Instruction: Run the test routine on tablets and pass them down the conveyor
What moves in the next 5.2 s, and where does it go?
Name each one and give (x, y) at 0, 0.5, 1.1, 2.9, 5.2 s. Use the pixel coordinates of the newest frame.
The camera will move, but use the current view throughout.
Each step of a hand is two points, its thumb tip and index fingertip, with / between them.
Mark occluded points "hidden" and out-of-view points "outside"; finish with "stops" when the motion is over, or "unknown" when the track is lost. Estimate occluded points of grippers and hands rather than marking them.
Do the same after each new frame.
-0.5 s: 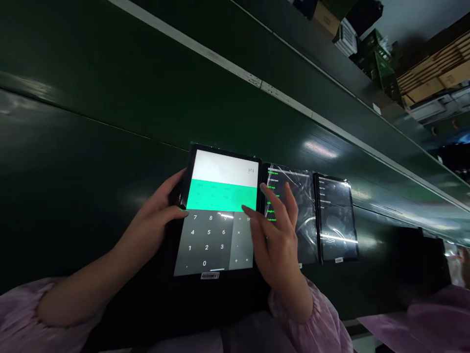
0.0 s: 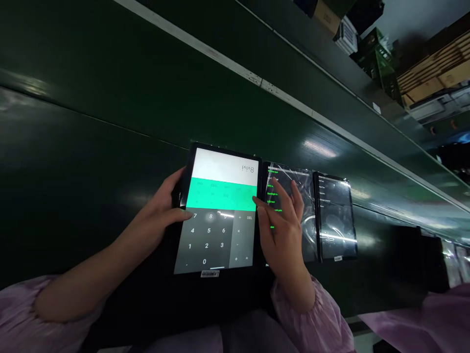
black tray of three tablets: (289, 218) (289, 219) (290, 223) (290, 231) hidden
left hand: (196, 205)/(187, 167) (192, 204)/(188, 167) (193, 204)/(191, 169) (210, 175)/(205, 157) unknown
right hand: (263, 207)/(249, 197) (255, 208)/(241, 197) (297, 206)/(283, 196) (362, 233)/(354, 229) (341, 246)/(322, 247)

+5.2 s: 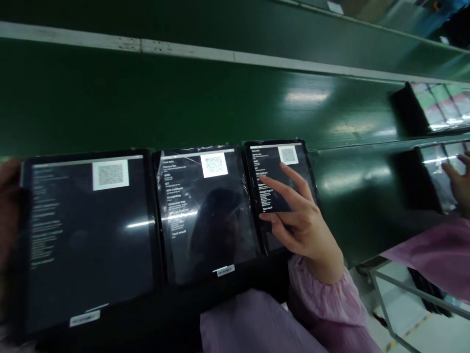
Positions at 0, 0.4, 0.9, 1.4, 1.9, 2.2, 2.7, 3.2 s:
right hand: (273, 213)/(259, 220) (223, 232)/(213, 225) (186, 233)/(189, 237) (197, 201)/(200, 188) (206, 176)/(205, 158) (272, 171)/(262, 165) (275, 168)/(266, 160) (282, 169)/(266, 177)

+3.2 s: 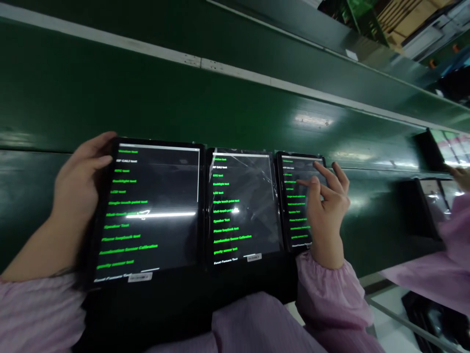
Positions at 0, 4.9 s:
black tray of three tablets: (242, 208) (340, 248)
left hand: (115, 159)/(119, 135) (126, 198)/(136, 178)
right hand: (313, 178)/(294, 183) (342, 246)/(302, 243)

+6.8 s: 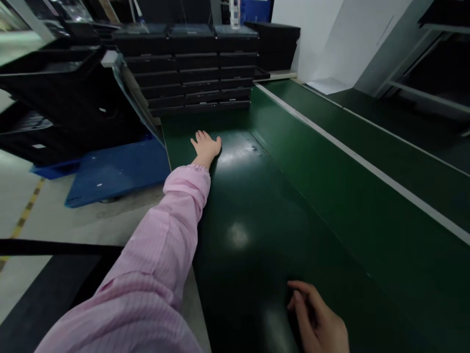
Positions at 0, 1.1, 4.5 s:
stack of black tablet trays: (192, 71) (192, 71) (324, 183)
right hand: (286, 279)/(276, 278) (309, 253)/(307, 252) (433, 192)/(374, 198)

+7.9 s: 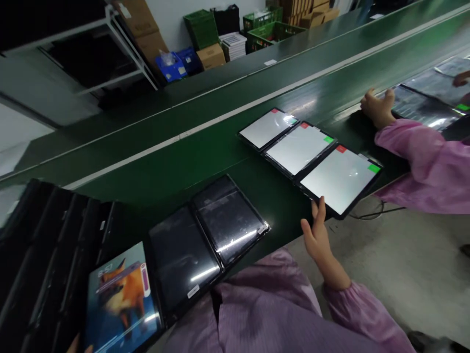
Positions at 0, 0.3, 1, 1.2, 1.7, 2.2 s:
black tray of three tablets: hidden (207, 223) (209, 216) (207, 217) (209, 221) (194, 228)
right hand: (300, 217)/(320, 194) (271, 202)/(274, 184) (255, 168)/(259, 160) (248, 171)/(251, 159) (207, 190)/(208, 184) (237, 189)/(241, 182)

